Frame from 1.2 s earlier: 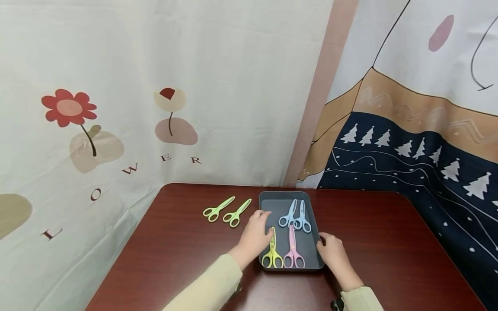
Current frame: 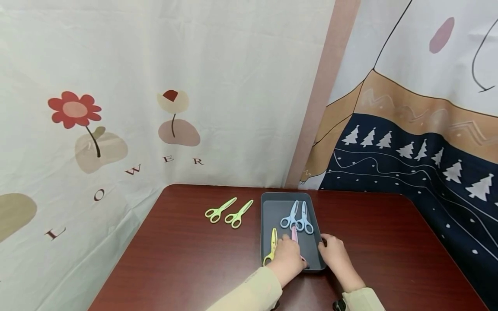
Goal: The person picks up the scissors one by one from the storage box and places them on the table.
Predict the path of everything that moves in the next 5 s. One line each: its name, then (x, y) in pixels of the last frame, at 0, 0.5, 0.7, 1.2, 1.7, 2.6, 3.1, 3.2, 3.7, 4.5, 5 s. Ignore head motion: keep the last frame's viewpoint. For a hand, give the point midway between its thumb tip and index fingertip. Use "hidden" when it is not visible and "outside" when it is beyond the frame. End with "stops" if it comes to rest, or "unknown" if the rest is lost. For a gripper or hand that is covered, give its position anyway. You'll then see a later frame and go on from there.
pink scissors: (296, 242) (299, 246) (299, 244) (302, 247) (300, 238) (298, 236) (296, 238) (295, 238) (292, 241) (285, 236) (280, 230)
left hand: (293, 258) (294, 259) (294, 259) (293, 256) (297, 252) (292, 255) (289, 252) (288, 253) (284, 258) (278, 255) (270, 248)

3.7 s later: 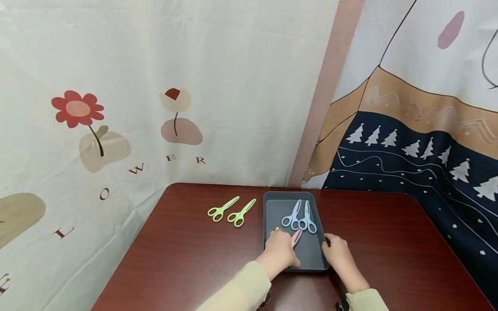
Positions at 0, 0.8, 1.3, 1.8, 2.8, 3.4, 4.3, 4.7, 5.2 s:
pink scissors: (295, 240) (288, 236) (282, 230) (276, 225) (256, 220) (242, 217) (219, 209) (211, 206) (203, 204)
left hand: (286, 258) (280, 254) (273, 248) (267, 240) (248, 233) (234, 229) (211, 220) (201, 216) (193, 214)

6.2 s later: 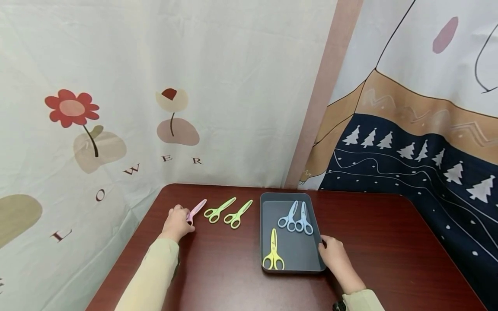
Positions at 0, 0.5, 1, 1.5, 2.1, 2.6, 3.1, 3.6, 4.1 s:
pink scissors: (194, 213) (194, 215) (195, 212) (199, 208) (203, 206) (204, 205) (200, 209) stops
left hand: (183, 226) (182, 227) (183, 221) (185, 217) (185, 214) (187, 213) (192, 205) (213, 200) (243, 203)

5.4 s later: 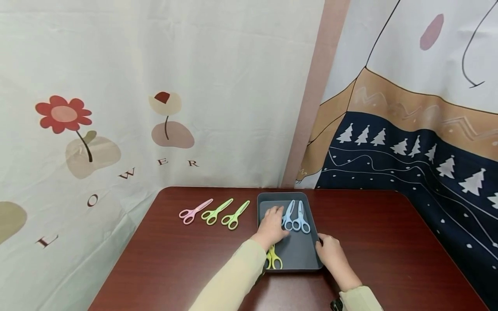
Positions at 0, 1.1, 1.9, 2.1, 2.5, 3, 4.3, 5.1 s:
blue scissors: (288, 216) (289, 214) (286, 215) (284, 216) (283, 211) (282, 210) (261, 204) (242, 214)
left hand: (279, 219) (283, 220) (281, 227) (279, 228) (277, 225) (275, 221) (253, 215) (234, 224)

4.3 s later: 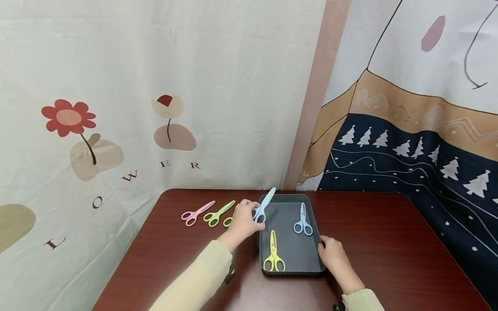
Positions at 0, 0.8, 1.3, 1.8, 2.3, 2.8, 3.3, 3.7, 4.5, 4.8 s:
blue scissors: (263, 206) (243, 216) (235, 221) (235, 234) (230, 245) stops
left hand: (255, 216) (236, 226) (226, 231) (225, 244) (219, 255) (216, 257) (217, 259) (219, 258) (219, 257) (222, 254)

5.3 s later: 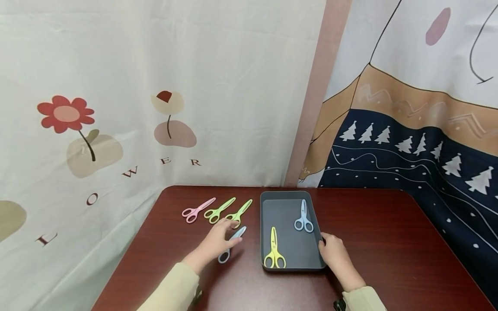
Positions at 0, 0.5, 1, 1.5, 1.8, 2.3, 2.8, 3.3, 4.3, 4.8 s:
left hand: (233, 232) (255, 219) (278, 218) (288, 213) (295, 218) (296, 222) (299, 222) (299, 221) (298, 230) (298, 231)

